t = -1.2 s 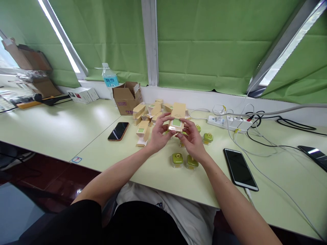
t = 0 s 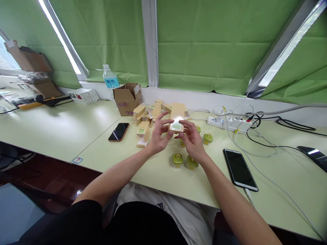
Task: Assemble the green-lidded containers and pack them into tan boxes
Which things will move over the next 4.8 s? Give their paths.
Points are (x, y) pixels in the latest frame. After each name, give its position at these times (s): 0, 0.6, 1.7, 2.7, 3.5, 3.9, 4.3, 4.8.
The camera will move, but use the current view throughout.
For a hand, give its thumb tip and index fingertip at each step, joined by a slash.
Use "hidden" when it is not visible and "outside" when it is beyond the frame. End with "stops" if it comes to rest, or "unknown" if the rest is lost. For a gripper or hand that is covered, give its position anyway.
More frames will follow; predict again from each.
small tan cardboard box: (177, 118) (166, 120) (170, 144) (166, 151) (169, 152) stops
green-lidded clear container: (177, 161) (177, 161) (180, 149) (171, 141) (171, 144) (167, 148) (170, 148) hidden
left hand: (173, 132)/(173, 122) (167, 131)/(165, 116) (165, 142)/(173, 130) (164, 138)/(168, 139) (162, 144)/(170, 136) (165, 144)/(172, 136) (166, 143)/(169, 137) (167, 145)/(168, 142)
right hand: (178, 132)/(179, 122) (184, 136)/(183, 133) (180, 156)/(177, 146) (168, 149)/(171, 137) (172, 149)/(168, 139) (172, 150)/(170, 152) (181, 140)/(176, 138) (173, 147)/(172, 144)

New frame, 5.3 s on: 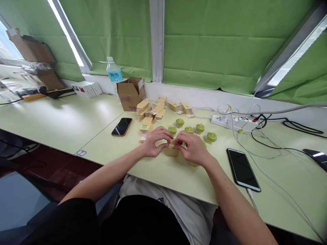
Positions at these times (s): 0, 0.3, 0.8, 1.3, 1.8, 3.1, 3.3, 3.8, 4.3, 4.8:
small tan cardboard box: (174, 105) (174, 105) (174, 105) (174, 105) (174, 105) (174, 105) (174, 105) (174, 105) (177, 108) (185, 98)
left hand: (170, 144)/(170, 145) (170, 145)/(170, 147) (170, 146)/(170, 147) (169, 146)/(170, 146) (169, 146)/(169, 149) (178, 100)/(179, 92) (177, 102)/(179, 96) (175, 103)/(176, 98) (177, 110)/(179, 105) (175, 108)/(184, 105)
right hand: (178, 145)/(177, 148) (178, 146)/(177, 150) (179, 145)/(176, 150) (179, 144)/(176, 147) (179, 146)/(177, 151) (185, 139)/(184, 146) (183, 141)/(184, 148) (182, 141)/(183, 149) (182, 141)/(184, 149) (208, 125)/(203, 124)

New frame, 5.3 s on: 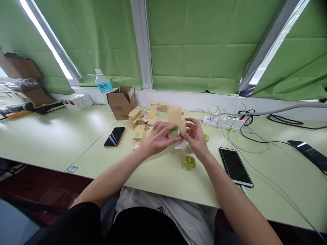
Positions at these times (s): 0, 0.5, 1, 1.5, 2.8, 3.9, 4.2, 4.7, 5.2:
small tan cardboard box: (176, 122) (180, 126) (177, 127) (171, 123) (173, 122) (171, 123) (170, 124) (170, 126) (166, 148)
left hand: (171, 134)/(183, 137) (168, 139)/(173, 137) (172, 134)/(167, 124) (166, 130)/(169, 122) (173, 139)/(172, 124) (170, 137)/(169, 127) (171, 137)/(168, 129) (169, 138)/(165, 114) (157, 147)/(171, 142)
right hand: (180, 131)/(186, 119) (180, 132)/(186, 119) (177, 132)/(186, 126) (175, 138)/(172, 126) (175, 136)/(173, 123) (171, 140)/(172, 125) (172, 137)/(170, 128) (175, 141)/(172, 139) (186, 153)/(186, 148)

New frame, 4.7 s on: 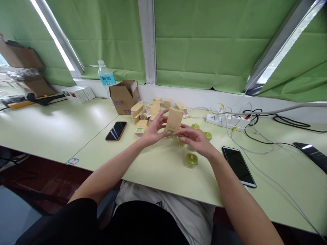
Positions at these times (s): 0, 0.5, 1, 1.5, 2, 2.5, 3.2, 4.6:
small tan cardboard box: (174, 121) (168, 144) (169, 144) (172, 145) (173, 146) stops
green-lidded clear container: (192, 161) (192, 161) (188, 159) (184, 142) (179, 133) (174, 137) (172, 144) hidden
left hand: (172, 134)/(168, 110) (159, 143)/(174, 138) (169, 145)/(174, 131) (161, 135)/(169, 131) (171, 144)/(176, 139) (168, 141)/(172, 139) (166, 143)/(174, 133) (170, 144)/(170, 145)
right hand: (179, 137)/(175, 135) (189, 150)/(189, 145) (188, 168)/(187, 157) (182, 147)/(177, 136) (177, 135)/(178, 128) (171, 142)/(173, 131) (172, 147)/(172, 145) (178, 144)/(177, 146)

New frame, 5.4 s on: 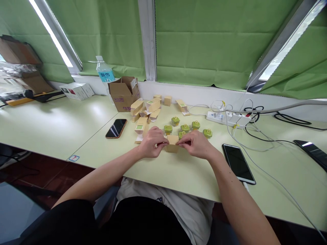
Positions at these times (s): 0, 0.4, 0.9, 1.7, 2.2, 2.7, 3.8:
small tan cardboard box: (172, 144) (173, 143) (170, 124) (178, 102) (176, 102) (173, 100) (173, 100)
small tan cardboard box: (182, 106) (182, 106) (182, 106) (182, 106) (182, 106) (185, 101) (185, 118)
left hand: (168, 144)/(168, 146) (173, 147)/(174, 130) (168, 127)/(171, 117) (178, 105)/(178, 100) (178, 105)/(179, 95) (189, 105)/(188, 103) unknown
right hand: (183, 144)/(176, 148) (185, 138)/(184, 143) (192, 130)/(191, 134) (186, 132)/(187, 140) (181, 135)/(184, 143) (183, 135)/(185, 142) (187, 123)/(187, 118)

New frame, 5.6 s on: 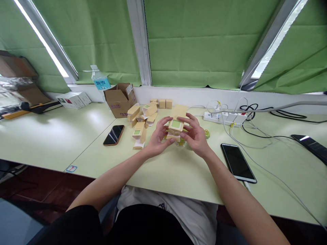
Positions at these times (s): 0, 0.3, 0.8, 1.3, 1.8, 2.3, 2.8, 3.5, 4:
small tan cardboard box: (177, 122) (175, 122) (174, 123) (173, 123) (166, 126) (168, 149) (166, 159) (172, 160) (169, 153)
left hand: (176, 140)/(172, 118) (173, 136)/(169, 121) (174, 136)/(168, 123) (171, 136)/(167, 124) (170, 135)/(166, 118) (160, 148)/(171, 137) (151, 152)/(168, 144) (165, 166)/(170, 157) (166, 159)/(169, 147)
right hand: (179, 133)/(177, 120) (179, 133)/(176, 121) (173, 141)/(174, 122) (173, 139)/(173, 124) (186, 127)/(184, 128) (199, 135)/(193, 131) (196, 147)/(192, 139) (192, 148)/(192, 144) (188, 148)/(189, 139)

